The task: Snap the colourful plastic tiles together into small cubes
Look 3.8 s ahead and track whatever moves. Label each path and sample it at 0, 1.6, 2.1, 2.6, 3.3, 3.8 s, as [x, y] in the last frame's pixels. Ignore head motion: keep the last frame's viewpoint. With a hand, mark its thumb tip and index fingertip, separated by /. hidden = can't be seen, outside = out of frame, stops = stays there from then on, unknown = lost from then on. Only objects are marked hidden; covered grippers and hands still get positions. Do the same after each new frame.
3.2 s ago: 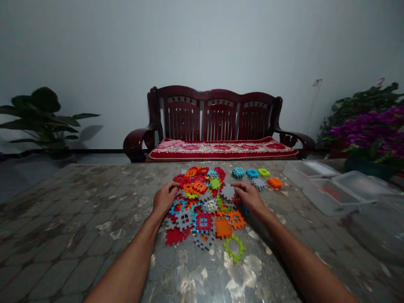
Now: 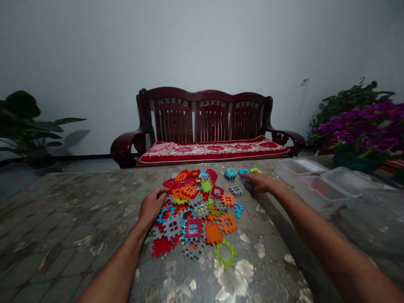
grey window tile: [201, 210] [201, 210] [201, 210] [201, 210] [222, 192] [235, 192]
right hand: [256, 188]/[240, 176] [221, 209]/[215, 208] [222, 209]/[214, 210] [222, 207]/[213, 206] [224, 191]/[221, 194] [232, 197]/[230, 190]

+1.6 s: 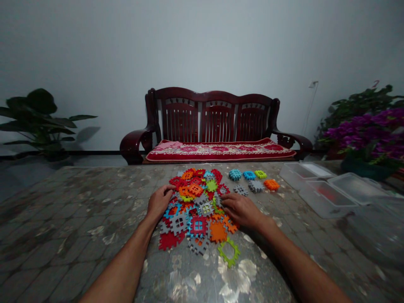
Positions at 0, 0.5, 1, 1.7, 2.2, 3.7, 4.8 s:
grey window tile: [206, 209] [206, 209] [206, 209] [227, 192] [240, 193] [241, 188] hidden
right hand: [226, 208]/[220, 208] [227, 209]/[218, 209] [227, 207]/[218, 206] [229, 191]/[225, 194] [237, 197]/[234, 191] [240, 193]/[245, 183] [232, 202]/[231, 190]

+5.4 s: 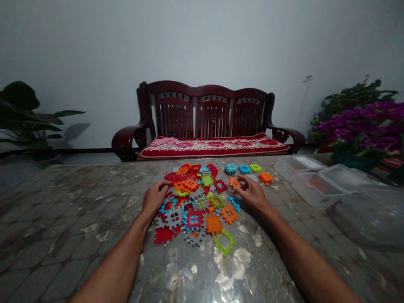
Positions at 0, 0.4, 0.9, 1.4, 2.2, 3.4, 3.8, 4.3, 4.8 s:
orange window tile: [234, 183] [224, 196] [224, 195] [224, 196] [227, 197] stops
light blue frame tile: hidden hidden hidden hidden hidden [207, 191] [208, 196] [211, 195] [217, 181]
right hand: [233, 187]/[235, 177] [228, 192]/[226, 186] [223, 189]/[218, 186] [225, 190]/[219, 188] [189, 205]/[184, 203] [218, 191]/[212, 189] [218, 197]/[208, 188] [210, 205]/[211, 189] [220, 186]/[219, 180]

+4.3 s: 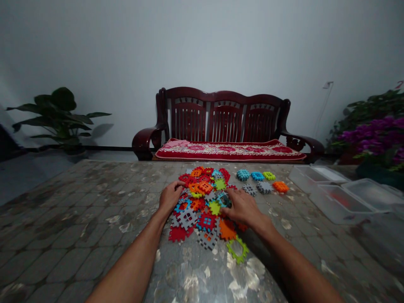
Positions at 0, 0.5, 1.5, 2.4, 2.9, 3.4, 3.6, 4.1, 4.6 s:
light blue frame tile: [225, 199] [232, 186] [243, 172] [241, 173] [241, 171] [240, 172] [240, 172] [244, 173] [244, 173]
right hand: [223, 209]/[224, 193] [233, 191]/[231, 184] [249, 177]/[243, 163] [245, 180]/[235, 163] [238, 176]/[241, 162] unknown

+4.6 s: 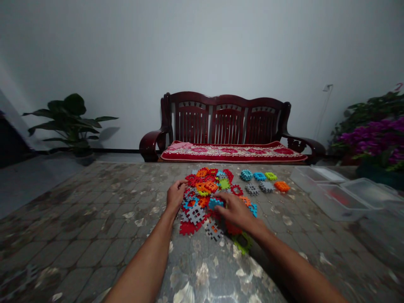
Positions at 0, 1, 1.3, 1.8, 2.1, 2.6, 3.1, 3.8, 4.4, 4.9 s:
solid blue square tile: [215, 204] [226, 199] [226, 198] [229, 194] [232, 191] [248, 182] [264, 168] [259, 174] stops
left hand: [184, 184]/[188, 182] [186, 188]/[188, 184] [185, 187]/[187, 184] [186, 190]/[190, 189] stops
right hand: [216, 207]/[212, 200] [227, 206]/[223, 192] [228, 204]/[224, 191] [228, 200]/[227, 189] [230, 197]/[231, 187] [245, 185]/[248, 178] [262, 169]/[267, 168] [258, 175]/[264, 174] [260, 178]/[262, 174] [225, 205]/[220, 199]

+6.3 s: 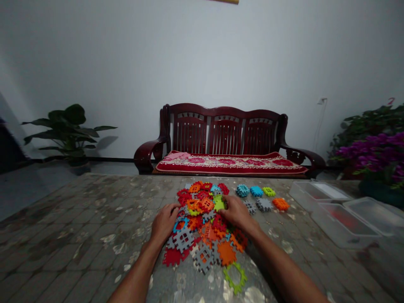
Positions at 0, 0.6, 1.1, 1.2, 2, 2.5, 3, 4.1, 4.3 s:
solid lime green tile: [219, 205] [220, 204] [267, 183] [269, 184] [267, 190] stops
orange window tile: [206, 205] [206, 205] [206, 205] [206, 205] [206, 205] [206, 205] [205, 205] [218, 213] [218, 213]
right hand: [221, 211]/[221, 200] [222, 212]/[222, 203] [265, 185]/[270, 185] [267, 187]/[273, 187] [267, 192]/[273, 191] [231, 207]/[227, 204] [209, 213]/[205, 208] [222, 202]/[217, 196] [224, 199]/[219, 197]

